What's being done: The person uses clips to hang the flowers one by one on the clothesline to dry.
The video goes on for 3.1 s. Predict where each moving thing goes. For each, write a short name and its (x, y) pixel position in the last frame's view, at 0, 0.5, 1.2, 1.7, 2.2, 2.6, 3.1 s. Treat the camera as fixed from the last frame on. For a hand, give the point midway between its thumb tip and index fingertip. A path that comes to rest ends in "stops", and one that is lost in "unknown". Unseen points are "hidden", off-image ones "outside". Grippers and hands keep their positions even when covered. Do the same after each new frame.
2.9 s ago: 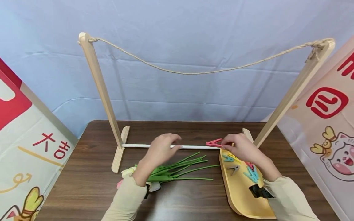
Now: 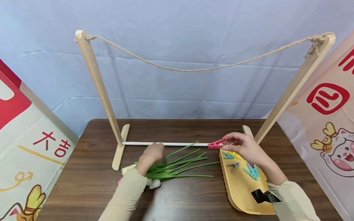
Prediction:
red clothespin: (217, 144) (214, 145) (198, 131) (167, 91) (159, 60) (164, 57) (153, 63)
pink tulip: (158, 160) (141, 143) (142, 114) (143, 110) (144, 108) (143, 108) (141, 110)
left hand: (165, 156) (146, 135) (143, 112) (145, 109) stops
right hand: (226, 144) (224, 145) (207, 131) (177, 91) (169, 58) (174, 53) (166, 59)

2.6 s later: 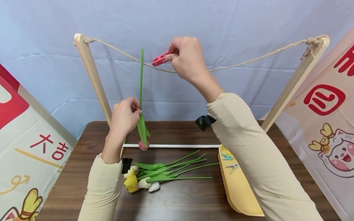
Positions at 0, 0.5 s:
red clothespin: (161, 60) (151, 66)
right hand: (172, 56) (164, 62)

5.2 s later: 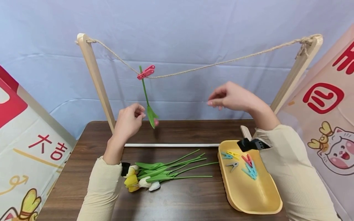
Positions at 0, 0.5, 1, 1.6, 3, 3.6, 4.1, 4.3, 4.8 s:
gray clothespin: (233, 166) (233, 166) (233, 166) (231, 168) (192, 141) (206, 140) (213, 140) (214, 140) (212, 126)
yellow tulip: (157, 171) (157, 171) (157, 171) (157, 171) (157, 171) (168, 166) (165, 164) (160, 152) (159, 120)
left hand: (148, 113) (147, 117) (146, 122) (148, 126) (195, 144) (170, 163) (167, 160) (164, 153) (164, 121)
right hand: (211, 103) (239, 140) (238, 160) (231, 166) (202, 142) (216, 140) (223, 140) (223, 139) (222, 126)

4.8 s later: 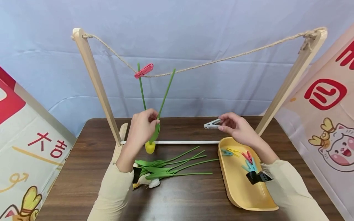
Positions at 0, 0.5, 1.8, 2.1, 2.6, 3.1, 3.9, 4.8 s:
gray clothespin: (212, 124) (192, 98) (161, 72) (157, 74) (159, 75) (161, 72) stops
yellow tulip: (158, 118) (158, 112) (154, 111) (155, 112) (155, 111) (154, 111) (156, 103) (156, 103)
left hand: (164, 119) (162, 110) (159, 109) (160, 110) (160, 110) (158, 110) (158, 112) (159, 116)
right hand: (223, 124) (202, 97) (172, 66) (169, 70) (167, 71) (187, 85) (238, 144) (247, 156)

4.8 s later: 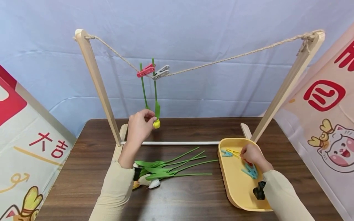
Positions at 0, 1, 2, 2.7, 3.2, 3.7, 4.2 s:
red clothespin: (248, 161) (223, 139) (196, 145) (206, 143) (213, 147) (219, 142) (220, 137)
white tulip: (163, 175) (163, 175) (163, 175) (163, 175) (165, 174) (167, 170) (165, 132)
left hand: (159, 116) (179, 132) (196, 149) (182, 165) (173, 170) (170, 165) (171, 131)
right hand: (246, 157) (231, 140) (206, 145) (215, 143) (222, 146) (227, 141) (229, 137)

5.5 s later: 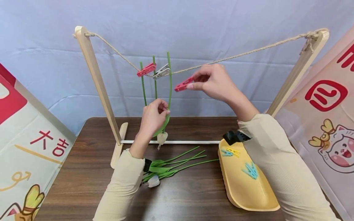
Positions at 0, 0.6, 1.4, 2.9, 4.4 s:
red clothespin: (184, 85) (180, 65) (175, 71) stops
blue clothespin: (227, 153) (227, 153) (227, 153) (227, 153) (225, 132)
left hand: (172, 110) (171, 109) (171, 107) (167, 110) (176, 124)
right hand: (194, 84) (189, 62) (183, 68) (238, 142) (233, 134)

